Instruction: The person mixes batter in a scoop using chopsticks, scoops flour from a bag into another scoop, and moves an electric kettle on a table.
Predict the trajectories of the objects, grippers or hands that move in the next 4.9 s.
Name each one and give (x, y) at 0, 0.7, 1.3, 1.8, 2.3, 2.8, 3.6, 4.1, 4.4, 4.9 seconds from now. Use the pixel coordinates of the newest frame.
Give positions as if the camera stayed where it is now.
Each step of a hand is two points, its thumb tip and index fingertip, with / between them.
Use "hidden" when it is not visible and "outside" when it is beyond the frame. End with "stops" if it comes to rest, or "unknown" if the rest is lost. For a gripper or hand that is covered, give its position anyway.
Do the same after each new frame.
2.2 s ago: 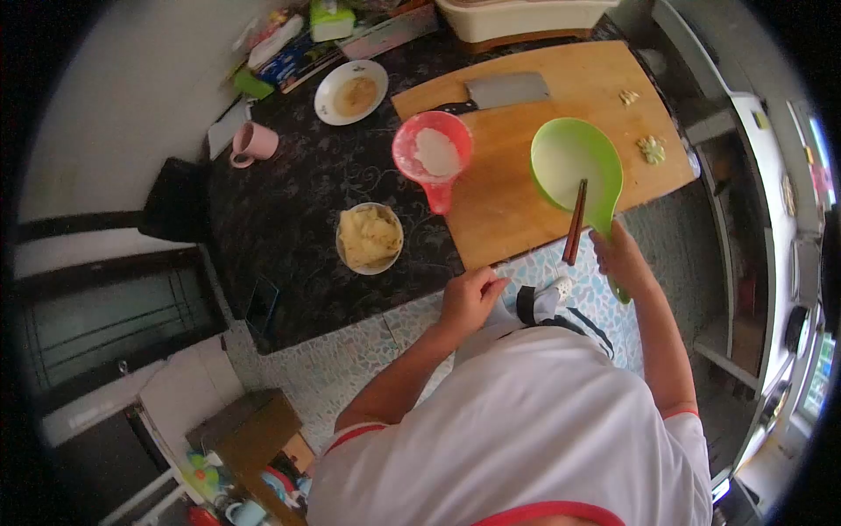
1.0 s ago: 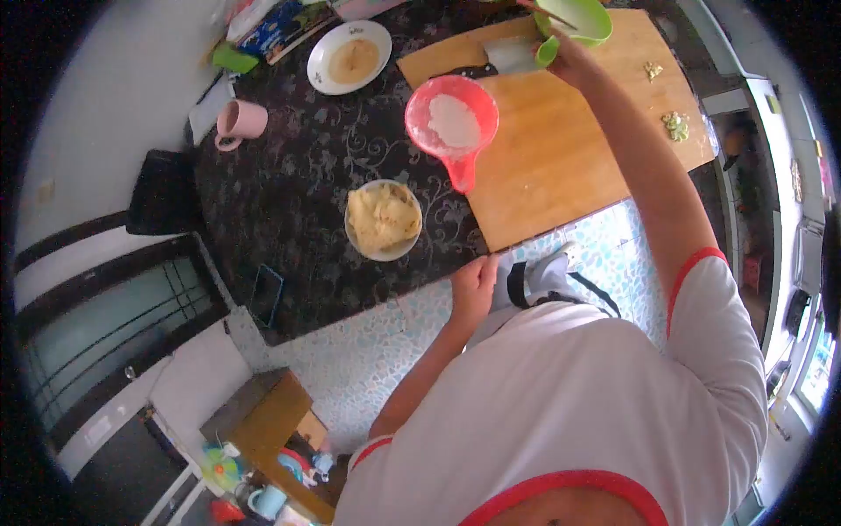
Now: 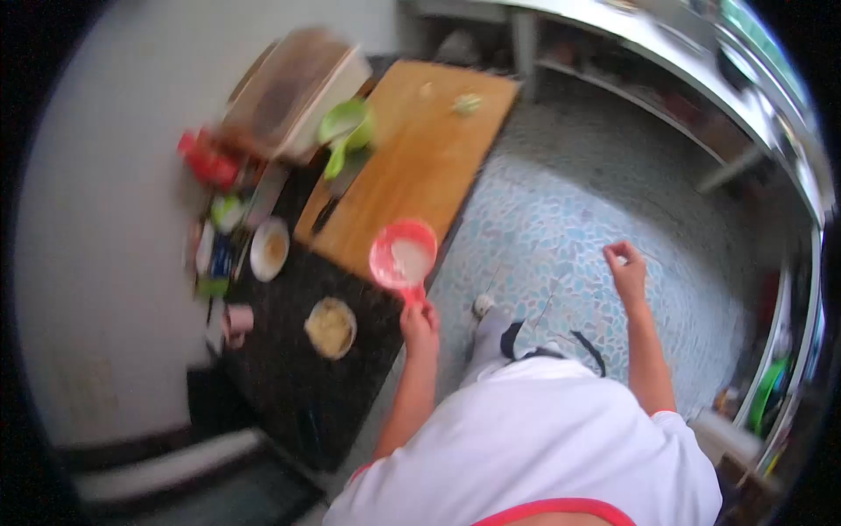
red plastic scoop: (403, 256) (678, 346) outside outside outside outside outside outside outside outside
left hand: (421, 299)/(423, 299) (645, 349)/(646, 353) outside outside outside outside outside outside outside outside
right hand: (608, 249)/(611, 248) outside unknown

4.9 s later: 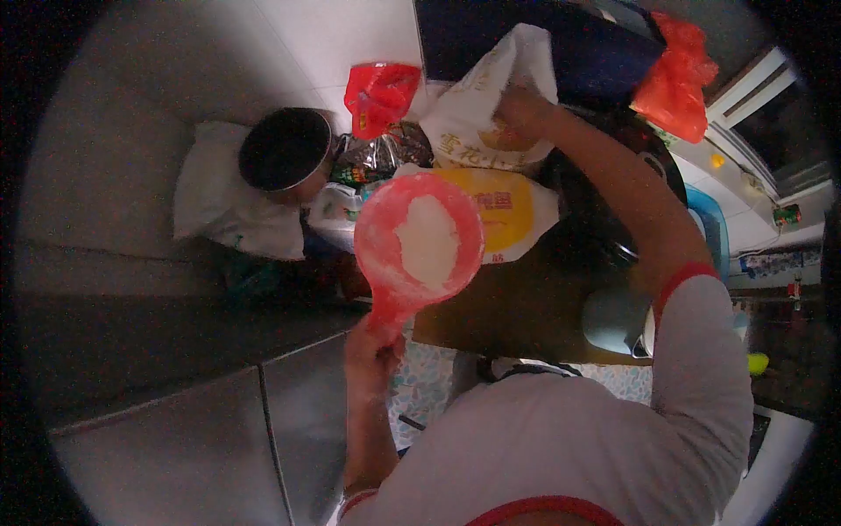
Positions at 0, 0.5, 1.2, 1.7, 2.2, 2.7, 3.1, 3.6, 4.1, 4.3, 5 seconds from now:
red plastic scoop: (419, 242) (505, 116) (504, 100) hidden hidden hidden hidden hidden hidden hidden hidden
white flour bag: (489, 116) (547, 124) (495, 115) (495, 101) (498, 119) (502, 122) (499, 125) (491, 128) stops
light blue electric kettle: (618, 321) (618, 321) (618, 321) (618, 321) (618, 321) (618, 321) (618, 321) (618, 321) (639, 309) (631, 300) (620, 343)
left hand: (381, 327)/(397, 320) (380, 195)/(399, 214) (489, 73)/(481, 77) (458, 103)/(431, 73) (502, 133)/(496, 124) (497, 149)/(491, 145) (485, 165)/(483, 158) (593, 371)/(585, 352) (704, 308)/(678, 289) (694, 285)/(679, 272) (612, 385)/(607, 386)
right hand: (502, 122)/(497, 111) (486, 145)/(479, 120) (537, 150)/(529, 141) (546, 111)/(571, 71) (502, 131)/(511, 109) (507, 187)/(503, 167) (629, 361)/(622, 344) (651, 435)/(643, 438) (638, 470)/(636, 466) (638, 480)/(636, 476) (652, 437)/(649, 433)

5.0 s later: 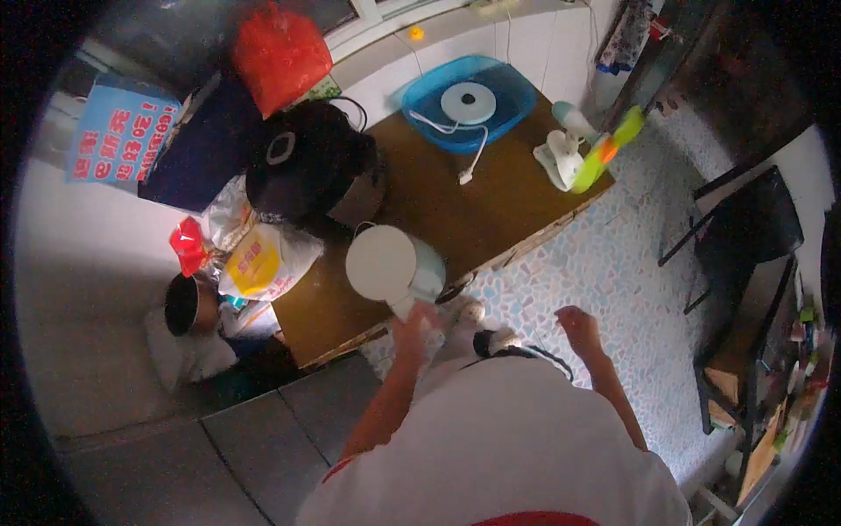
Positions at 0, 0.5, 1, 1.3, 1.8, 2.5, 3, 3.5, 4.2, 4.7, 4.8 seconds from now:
light blue electric kettle: (393, 267) (381, 262) (429, 126) (463, 54) (470, 67) (463, 81) stops
white power cord with plug: (476, 141) (476, 141) (476, 141) (476, 141) (476, 141) (476, 141) (434, 110) (411, 113) (422, 129) stops
left hand: (420, 306)/(421, 309) (369, 302)/(365, 300) (395, 155)/(390, 159) (446, 53)/(441, 60) (462, 58)/(455, 65) (431, 94)/(418, 99) (416, 109)/(412, 113) (380, 72)/(376, 73) (389, 109)/(385, 112) (433, 227)/(431, 220) (440, 274)/(439, 269)
right hand: (561, 317)/(560, 314) (581, 322)/(579, 321) (589, 337)/(587, 337) (583, 398)/(582, 396) (566, 430)/(569, 426) (586, 399)/(584, 396) (580, 391)/(579, 387) (570, 393)/(566, 392) (566, 422)/(564, 422) (580, 445)/(577, 452) (577, 453)/(573, 460)

